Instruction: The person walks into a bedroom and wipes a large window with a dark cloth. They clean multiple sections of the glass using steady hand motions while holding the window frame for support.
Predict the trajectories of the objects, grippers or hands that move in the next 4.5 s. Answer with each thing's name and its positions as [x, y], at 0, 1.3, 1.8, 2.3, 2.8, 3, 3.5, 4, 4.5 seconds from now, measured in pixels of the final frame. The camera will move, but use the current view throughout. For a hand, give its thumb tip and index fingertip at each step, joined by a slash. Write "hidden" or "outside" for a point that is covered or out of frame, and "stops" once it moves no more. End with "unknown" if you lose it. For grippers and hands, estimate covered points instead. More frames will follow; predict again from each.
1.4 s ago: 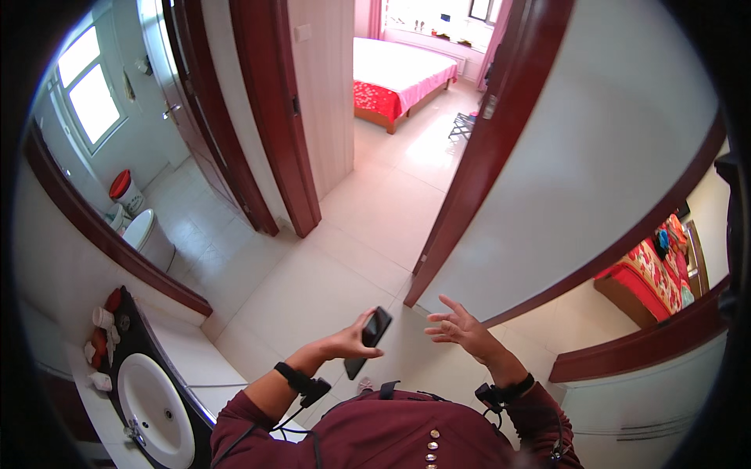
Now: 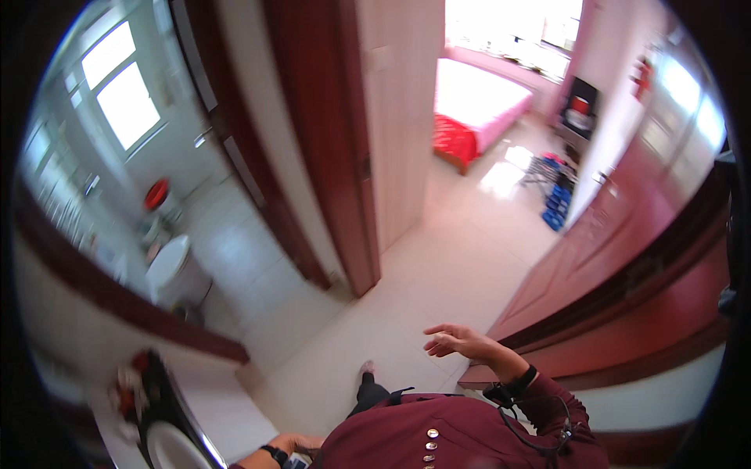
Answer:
left hand: [314, 442]/[319, 445] [320, 313]/[320, 324] [357, 284]/[359, 295] [412, 225]/[412, 236] [413, 216]/[411, 225] [417, 218]/[414, 229] [431, 209]/[427, 223] [447, 204]/[444, 208] [440, 197]/[433, 199]
right hand: [437, 334]/[426, 333] [474, 289]/[465, 288] [502, 269]/[493, 269] [534, 258]/[527, 260] [535, 252]/[528, 255] [530, 244]/[524, 248] [534, 222]/[527, 226] [555, 176]/[550, 179] [552, 155]/[546, 158]

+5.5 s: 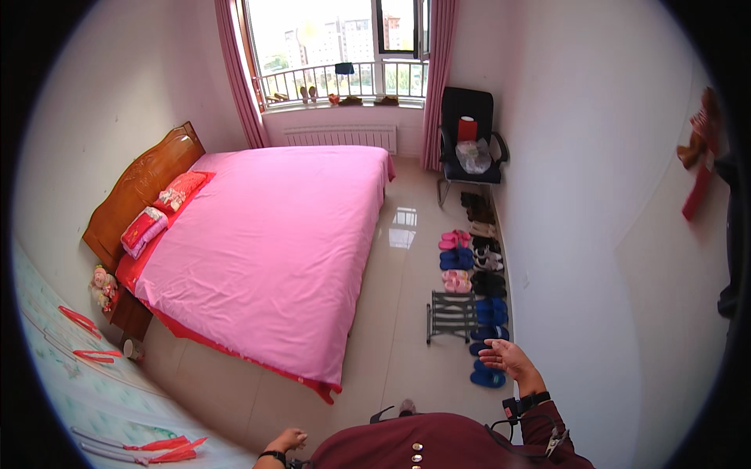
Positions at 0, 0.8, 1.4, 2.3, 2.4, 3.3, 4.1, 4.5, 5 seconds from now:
left hand: [307, 435]/[305, 435] [317, 305]/[316, 310] [342, 233]/[340, 239] [354, 169]/[354, 174] [362, 154]/[361, 160] [384, 99]/[382, 99] [349, 66]/[346, 66] [351, 70]/[347, 68] [333, 68]/[333, 67]
right hand: [495, 340]/[486, 343] [483, 244]/[480, 249] [465, 190]/[462, 194] [442, 120]/[441, 125] [444, 119]/[444, 123] [436, 105]/[436, 108] [393, 74]/[392, 75] [371, 62]/[369, 61] [369, 66]/[367, 63]

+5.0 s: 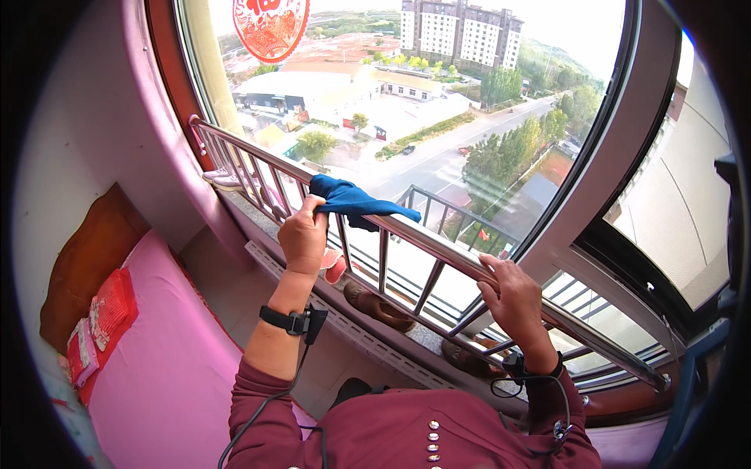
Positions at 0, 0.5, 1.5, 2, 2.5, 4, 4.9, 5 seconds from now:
dark blue cloth: [356, 202] [309, 193] [302, 113] [432, 64] outside [603, 8] outside outside
left hand: [318, 210]/[320, 201] [262, 181]/[275, 173] [335, 103]/[331, 100] [448, 62]/[446, 53] outside [590, 13]/[577, 1] outside outside
right hand: [482, 284]/[485, 259] [485, 286]/[489, 260] [481, 284]/[492, 264] [480, 283]/[491, 266] [478, 284]/[491, 266] [545, 296]/[544, 305] [555, 298]/[547, 308] [555, 298]/[547, 309]

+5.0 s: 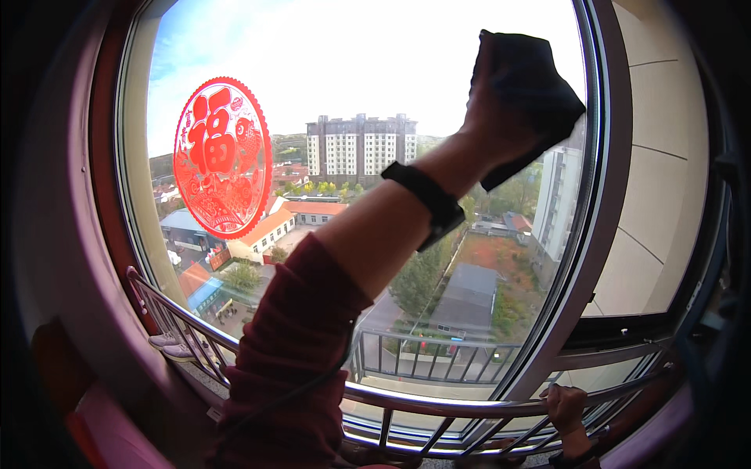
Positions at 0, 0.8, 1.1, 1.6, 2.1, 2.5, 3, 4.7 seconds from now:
dark blue cloth: [524, 96] [360, 115] [465, 333] [470, 95] [550, 275] [446, 140] [377, 248] [329, 112]
left hand: [553, 117]/[538, 84] [400, 123]/[388, 103] [453, 328]/[469, 315] [480, 70]/[472, 46] [553, 297]/[570, 274] [459, 153]/[458, 107] [392, 270]/[396, 239] [357, 104]/[347, 82]

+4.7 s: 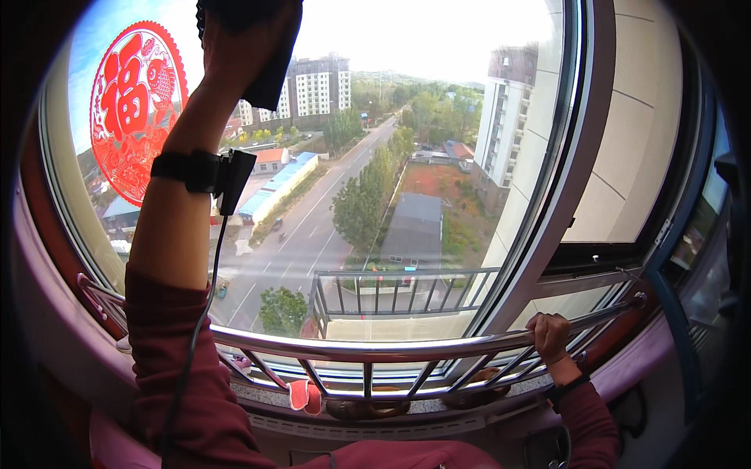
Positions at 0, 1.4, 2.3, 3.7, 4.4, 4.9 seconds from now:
dark blue cloth: [256, 29] [440, 134] hidden [494, 99] [456, 137] [458, 58]
left hand: [290, 15]/outside [446, 164]/[457, 128] outside [490, 108]/[506, 95] [471, 171]/[484, 127] [437, 73]/[437, 57]

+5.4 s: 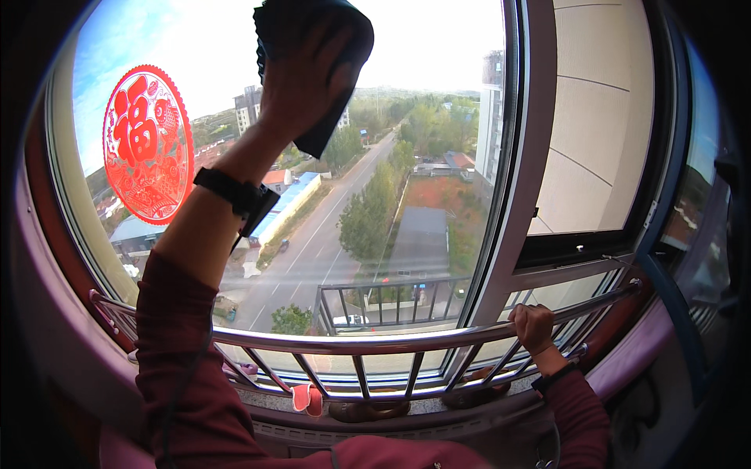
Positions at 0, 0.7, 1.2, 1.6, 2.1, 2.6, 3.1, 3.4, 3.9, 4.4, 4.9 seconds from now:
dark blue cloth: [317, 56] [436, 177] outside outside [90, 129] [90, 134] outside [501, 27] outside [99, 74] [82, 187]
left hand: [344, 68]/[345, 37] [419, 193]/[411, 185] outside outside [95, 114]/[87, 115] [93, 109]/[90, 113] outside [514, 45]/[517, 10] outside [111, 55]/[104, 54] [81, 170]/[84, 166]
right hand: [519, 309]/[518, 322] [518, 308]/[516, 320] [495, 315]/[493, 327] [491, 304]/[484, 324] [476, 303]/[474, 325] [476, 300]/[466, 323] [450, 309]/[444, 328] [442, 314]/[441, 329] [448, 316]/[446, 334] [483, 308]/[477, 331] [467, 309]/[462, 330]

